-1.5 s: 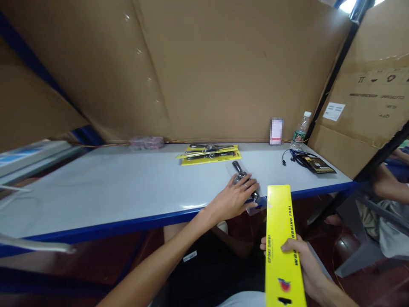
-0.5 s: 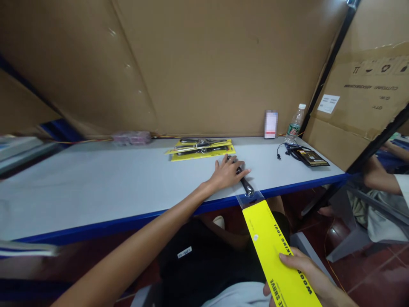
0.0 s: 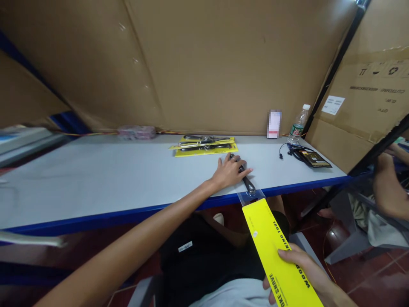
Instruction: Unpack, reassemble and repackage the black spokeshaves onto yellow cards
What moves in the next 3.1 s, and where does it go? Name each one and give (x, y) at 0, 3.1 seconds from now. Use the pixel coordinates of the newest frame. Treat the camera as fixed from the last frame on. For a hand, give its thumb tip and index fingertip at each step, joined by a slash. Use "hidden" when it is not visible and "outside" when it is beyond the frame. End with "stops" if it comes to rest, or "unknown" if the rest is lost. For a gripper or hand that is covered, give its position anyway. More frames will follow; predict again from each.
black spokeshave in clear blister: (243, 175) (238, 168)
left hand: (250, 170)/(246, 165) (235, 153)/(231, 150)

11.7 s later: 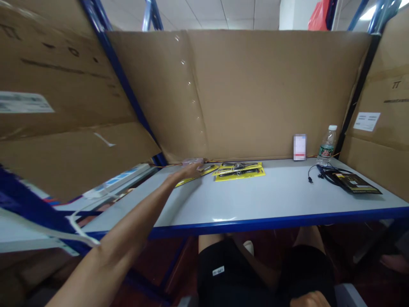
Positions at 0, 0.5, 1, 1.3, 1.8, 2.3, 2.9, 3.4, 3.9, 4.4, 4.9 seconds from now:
spokeshave packaged on yellow card: (238, 168) (238, 168) (236, 170) (236, 170) (232, 172) (173, 185) (191, 183) (195, 178) stops
spokeshave packaged on yellow card: (240, 175) (240, 175) (240, 175) (240, 175) (240, 175) (240, 175) (240, 175) (238, 174) (246, 183) stops

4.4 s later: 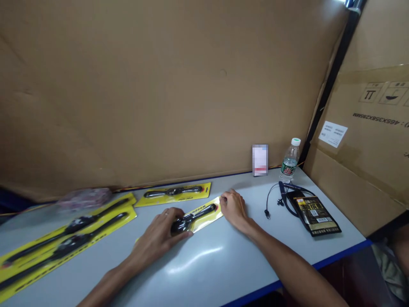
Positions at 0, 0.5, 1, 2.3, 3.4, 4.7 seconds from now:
spokeshave packaged on yellow card: (182, 224) (181, 226) (176, 229) stops
left hand: (190, 230)/(184, 220) (187, 232)/(183, 221) (182, 239)/(178, 226) (181, 240)/(179, 226) (180, 240)/(178, 223) (180, 238)/(177, 222)

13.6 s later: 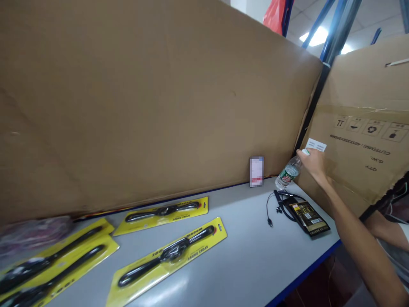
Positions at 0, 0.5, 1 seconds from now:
plastic water bottle: (290, 171) (285, 170) (279, 169)

